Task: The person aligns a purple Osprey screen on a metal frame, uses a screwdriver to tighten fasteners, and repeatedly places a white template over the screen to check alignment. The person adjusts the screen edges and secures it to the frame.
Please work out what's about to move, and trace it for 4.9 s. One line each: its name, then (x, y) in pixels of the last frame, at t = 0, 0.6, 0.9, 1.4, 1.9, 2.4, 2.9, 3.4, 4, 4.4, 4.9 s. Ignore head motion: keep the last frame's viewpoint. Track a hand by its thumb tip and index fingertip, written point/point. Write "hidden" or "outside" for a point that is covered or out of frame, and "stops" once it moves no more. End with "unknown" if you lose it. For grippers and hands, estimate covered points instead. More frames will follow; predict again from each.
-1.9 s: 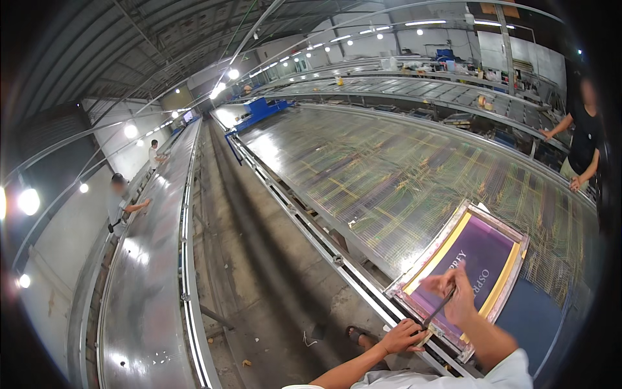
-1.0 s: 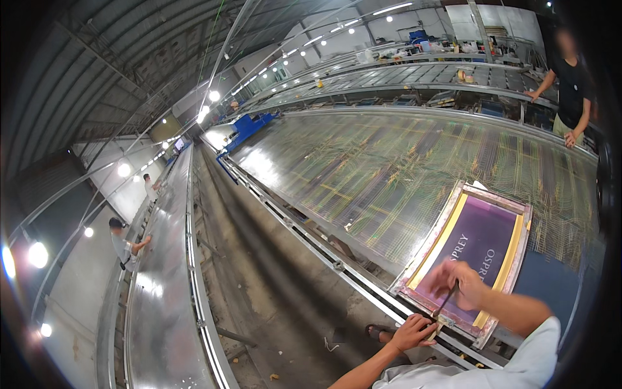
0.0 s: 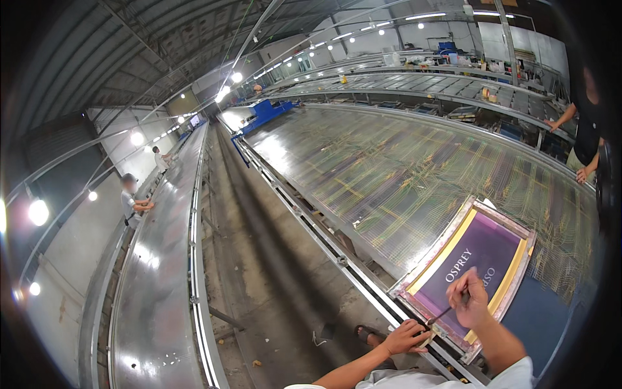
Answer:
dark metal T-handle socket wrench: (450, 307) (453, 304) (446, 316) (443, 302) (443, 309) (447, 302) (449, 305) (444, 312) (437, 323) (450, 302) (450, 308)
right hand: (476, 272)/(461, 288) (465, 284)/(453, 273) (446, 330)/(441, 313) (447, 273)/(441, 260) (447, 307)/(450, 284) (475, 257)/(464, 279) (450, 286)/(445, 282) (445, 298)/(434, 288) (436, 332)/(436, 337) (477, 267)/(463, 273) (452, 287)/(442, 283)

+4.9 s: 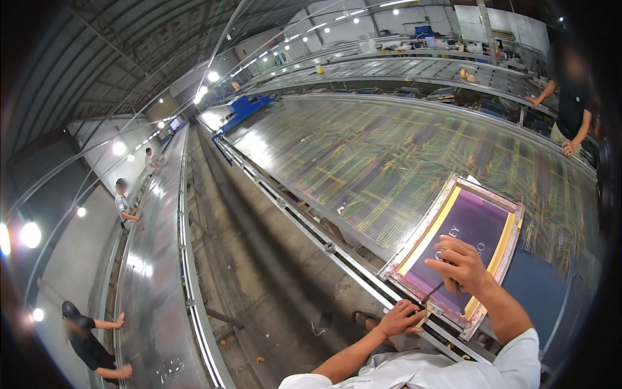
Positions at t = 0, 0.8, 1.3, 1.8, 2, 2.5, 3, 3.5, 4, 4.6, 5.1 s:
dark metal T-handle socket wrench: (440, 285) (435, 260) (445, 287) (420, 290) (437, 280) (436, 287) (421, 291) (429, 288) (435, 280) (435, 282) (443, 284)
right hand: (439, 264)/(429, 261) (444, 218)/(435, 232) (425, 270)/(414, 257) (414, 296)/(417, 304) (453, 236)/(438, 250) (438, 271)/(425, 265) (415, 279)/(430, 302) (429, 284)/(424, 287) (430, 282)/(434, 276) (436, 262)/(426, 252) (441, 247)/(443, 282)

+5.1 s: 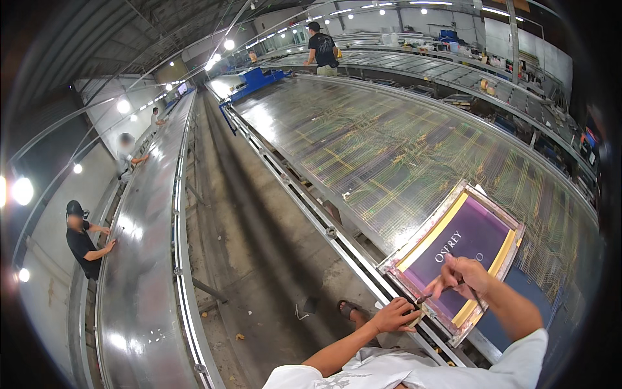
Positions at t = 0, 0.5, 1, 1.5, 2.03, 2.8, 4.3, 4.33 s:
dark metal T-handle socket wrench: (448, 286) (433, 288) (444, 276) (424, 287) (436, 284) (433, 275) hidden hidden
left hand: (414, 330)/(421, 311) (412, 331)/(420, 311) (408, 329)/(418, 312) (388, 335)/(396, 319) (398, 320)/(408, 307) (470, 294)/(477, 266) unknown
right hand: (452, 249)/(448, 284) (438, 287)/(432, 286) (439, 274)/(451, 268) (412, 284)/(420, 276) (432, 271)/(441, 272) (430, 274)/(434, 272) unknown

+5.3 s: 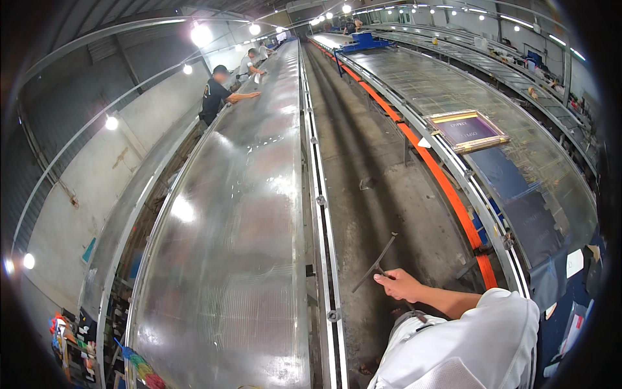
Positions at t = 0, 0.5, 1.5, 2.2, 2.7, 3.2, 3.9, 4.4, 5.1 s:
dark metal T-handle socket wrench: (387, 278) (421, 214) (453, 111) (444, 116) (435, 104) (435, 109) (429, 95) (425, 95) (422, 97)
red and black handled screwdriver: (384, 324) (413, 246) (407, 105) (418, 100) (418, 85) (419, 62) (445, 83) (444, 119) (445, 133)
left hand: outside (384, 269)/(382, 264) (401, 125)/(402, 121) (412, 122)/(418, 122) (416, 105)/(418, 107) (426, 90)/(433, 92) (433, 103)/(434, 99) (413, 85)/(423, 89) (420, 90)/(428, 95)
right hand: (375, 275)/(385, 287) (413, 212)/(411, 220) (468, 105)/(462, 103) (458, 113)/(456, 112) (445, 101)/(443, 101) (432, 106)/(437, 103) (462, 108)/(457, 108) (444, 155)/(444, 153) (450, 166)/(453, 162)

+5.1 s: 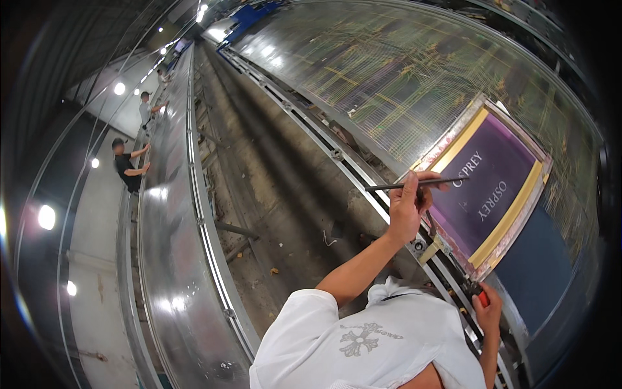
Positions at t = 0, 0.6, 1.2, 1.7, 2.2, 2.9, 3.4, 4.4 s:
dark metal T-handle socket wrench: (420, 197) (450, 221) (453, 233) (456, 233) (457, 240) (477, 240) (465, 249) (447, 246)
left hand: (410, 174)/(437, 176) (438, 187)/(460, 197) (445, 200)/(460, 225) (444, 199)/(459, 223) (446, 215)/(458, 239) (461, 253)/(481, 244) (486, 226)/(472, 255) (439, 184)/(430, 250)

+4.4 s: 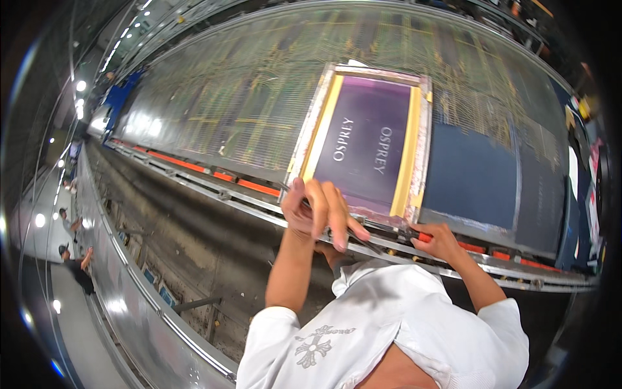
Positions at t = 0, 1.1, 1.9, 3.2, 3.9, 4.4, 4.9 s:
dark metal T-handle socket wrench: (332, 222) (342, 196) (384, 212) (399, 231) (404, 195) (375, 212) (370, 204)
red and black handled screwdriver: (412, 232) (414, 233) (397, 152) (314, 228) (267, 220) (286, 210) (313, 197)
left hand: (287, 175)/(320, 233) (342, 193)/(356, 167) (406, 203)/(394, 163) (308, 232)/(314, 241) (271, 230)/(265, 221) (283, 219)/(283, 205) (308, 208)/(309, 195)
right hand: (415, 242)/(413, 225) (417, 243)/(414, 226) (423, 177)/(407, 142) (392, 211)/(409, 170) (465, 184)/(447, 145) (427, 207)/(419, 171) (406, 186)/(403, 161)

